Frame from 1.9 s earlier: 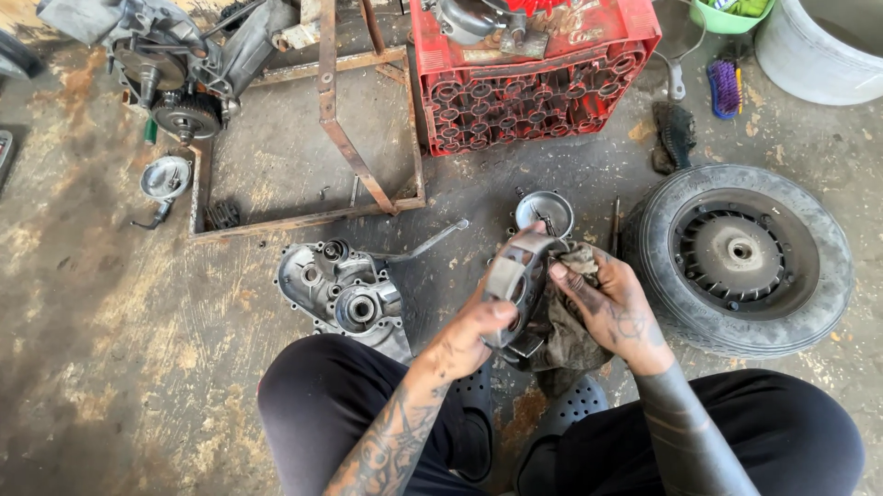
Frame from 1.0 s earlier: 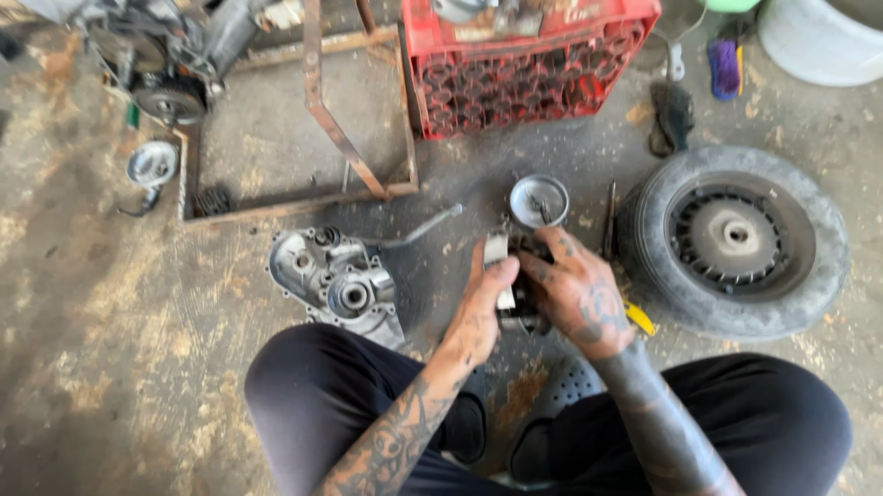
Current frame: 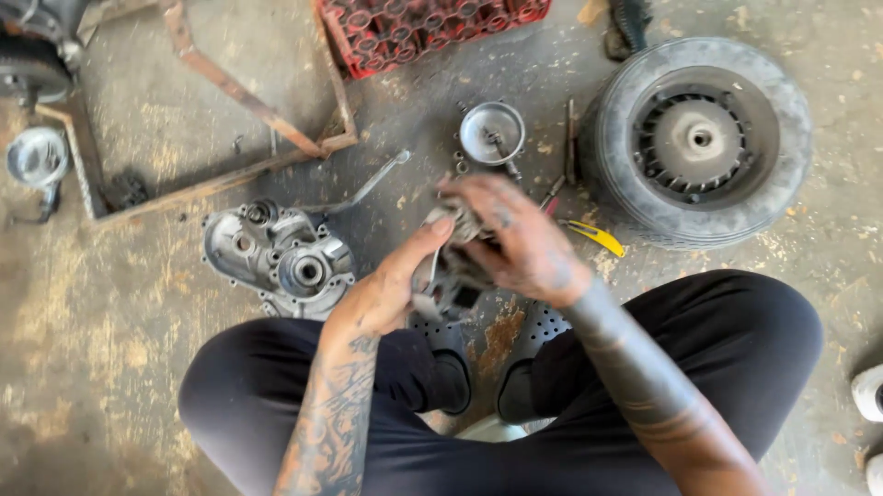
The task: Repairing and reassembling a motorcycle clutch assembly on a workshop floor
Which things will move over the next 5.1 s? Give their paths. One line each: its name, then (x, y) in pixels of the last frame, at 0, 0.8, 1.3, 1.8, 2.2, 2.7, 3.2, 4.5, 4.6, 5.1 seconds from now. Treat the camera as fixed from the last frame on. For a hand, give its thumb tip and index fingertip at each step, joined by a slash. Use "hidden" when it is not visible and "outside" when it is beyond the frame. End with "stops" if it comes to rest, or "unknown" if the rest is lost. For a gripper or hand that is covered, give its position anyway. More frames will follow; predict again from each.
silver metal clutch basket: (444, 269) (438, 269) (396, 236) (443, 256) (463, 265) (446, 258) (434, 245) (387, 238) (393, 238) (394, 254)
dirty camouflage rag: (469, 237) (513, 258) (522, 261) (479, 237) (482, 252) (500, 248) (478, 287) (435, 231) (436, 235) (435, 263)
left hand: (437, 233)/(473, 223) (444, 256)/(460, 220) (354, 225)/(408, 188) (414, 251)/(452, 234) (473, 262)/(461, 202) (398, 224)/(451, 209) (387, 215)/(433, 199) (384, 270)/(378, 154) (393, 285)/(376, 162) (427, 330)/(376, 177)
right hand: (467, 228)/(450, 188) (504, 240)/(500, 224) (520, 245)/(506, 230) (485, 235)/(477, 211) (474, 235)/(470, 222) (494, 247)/(478, 219) (474, 283)/(452, 272) (449, 283)/(418, 268) (464, 257)/(447, 238) (430, 296)/(425, 281)

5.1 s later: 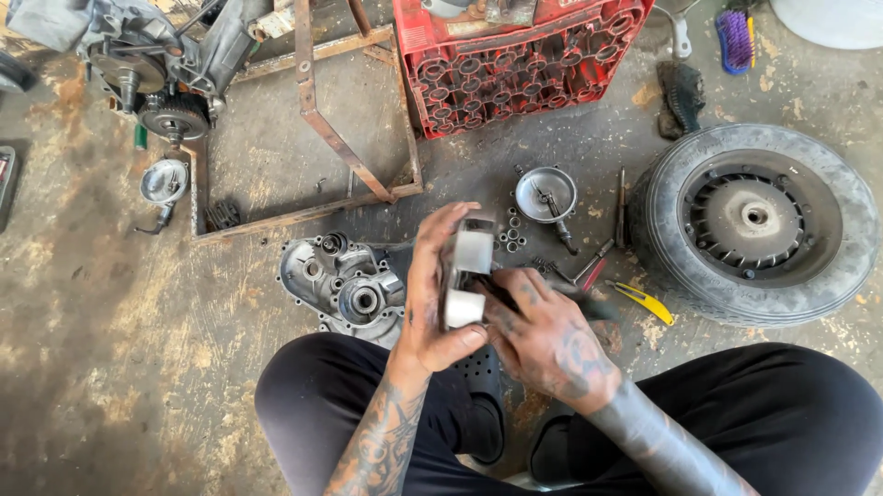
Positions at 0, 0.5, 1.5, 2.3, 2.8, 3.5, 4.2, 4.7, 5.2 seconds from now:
silver metal clutch basket: (470, 273) (466, 272) (472, 271) (491, 273) (495, 274) (506, 282) (470, 275) (505, 283) (483, 272)
dirty camouflage rag: (497, 292) (544, 312) (568, 323) (547, 314) (553, 245) (591, 256) (594, 280) (534, 272) (566, 287)
left hand: (490, 344)/(465, 208) (465, 332)/(473, 204) (480, 326)/(471, 211) (505, 312)/(488, 212) (504, 324)/(483, 209) (523, 288)/(505, 222) (479, 264)/(474, 209) (527, 304)/(499, 223) (476, 289)/(488, 214)
right hand: (488, 322)/(485, 307) (566, 287)/(547, 275) (573, 284)/(558, 266) (550, 305)/(536, 306) (501, 299)/(490, 276) (526, 286)/(521, 265) (597, 250)/(588, 228) (513, 290)/(509, 275) (583, 249)/(575, 250)

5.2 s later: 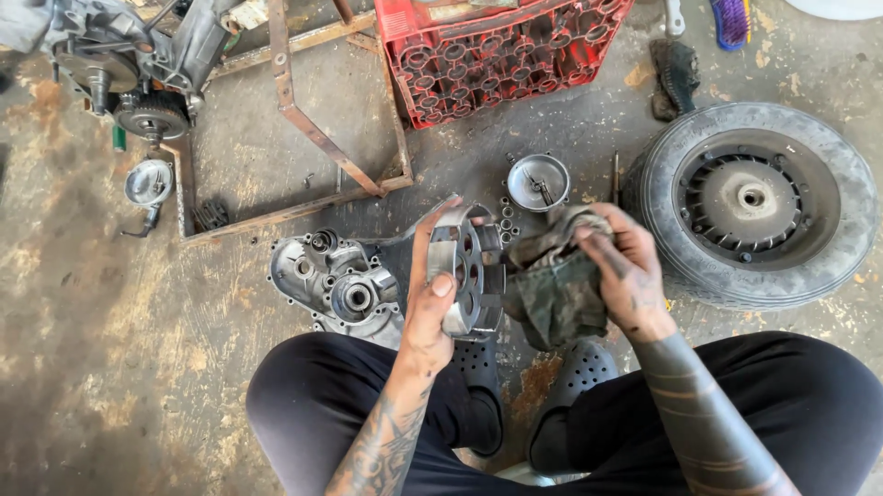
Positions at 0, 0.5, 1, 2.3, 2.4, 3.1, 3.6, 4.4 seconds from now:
silver metal clutch basket: (466, 271) (495, 285) (465, 275) (477, 278) (483, 277) (471, 277) (490, 278) (478, 278)
dirty camouflage rag: (557, 280) (524, 259) (556, 289) (517, 264) (511, 258) (550, 285) (515, 260) (552, 253)
left hand: (457, 291)/(470, 210) (517, 319)/(487, 218) (455, 290)/(466, 207) (461, 278)/(470, 211) (479, 281)/(474, 216) (483, 268)/(473, 214) (501, 275)/(482, 216) (485, 259)/(478, 214)
right hand: (573, 240)/(565, 241) (515, 292)/(501, 271) (570, 248)/(554, 234) (526, 272)/(516, 247) (507, 291)/(490, 258) (557, 251)/(543, 239) (511, 285)/(492, 259) (551, 259)/(544, 225)

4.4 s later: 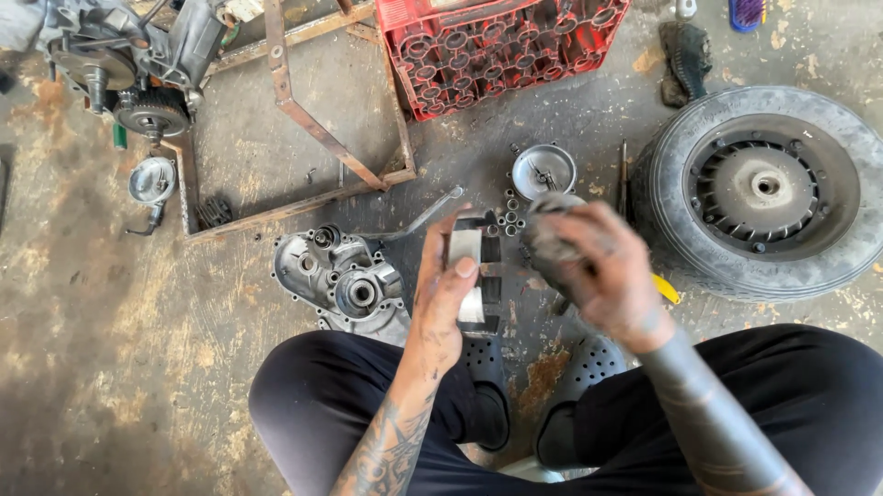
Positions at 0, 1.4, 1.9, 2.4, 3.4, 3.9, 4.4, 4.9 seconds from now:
silver metal clutch basket: (473, 273) (479, 270) (451, 264) (446, 268) (554, 339) (512, 317) (451, 304) (449, 295)
dirty camouflage rag: (550, 245) (558, 254) (666, 210) (613, 276) (634, 227) (675, 216) (592, 251) (543, 280)
left hand: (479, 255)/(474, 206) (491, 288)/(470, 204) (451, 273)/(446, 202) (435, 262)/(438, 206) (565, 352)/(592, 278) (494, 323)/(543, 264) (387, 279)/(460, 265) (375, 264)/(435, 253)
right hand: (549, 252)/(542, 217) (604, 206)/(606, 198) (791, 131)/(763, 127) (628, 261)/(645, 234) (725, 195)/(693, 152) (763, 191)/(772, 159) (643, 236)/(682, 217) (575, 288)/(564, 274)

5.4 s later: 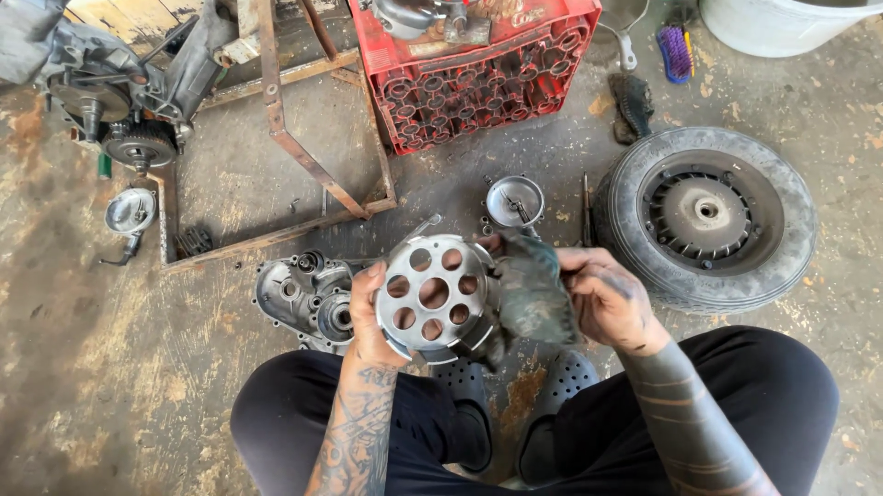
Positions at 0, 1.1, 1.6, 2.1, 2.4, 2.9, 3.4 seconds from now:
silver metal clutch basket: (435, 296) (507, 300) (508, 307) (480, 302) (501, 302) (510, 309) (501, 297)
dirty camouflage rag: (533, 292) (542, 283) (538, 277) (523, 279) (532, 271) stops
left hand: (373, 252)/(441, 248) (517, 348)/(499, 249) (501, 332)/(512, 247) (459, 319)/(481, 236) (504, 334)/(491, 238) (500, 325)/(508, 245) (501, 316)/(492, 232)
right hand: (557, 281)/(528, 271) (530, 299)/(523, 268) (537, 271)/(533, 276) (527, 273)/(517, 278) (519, 281)/(521, 262) (535, 268)/(529, 269) (522, 280)/(517, 262)

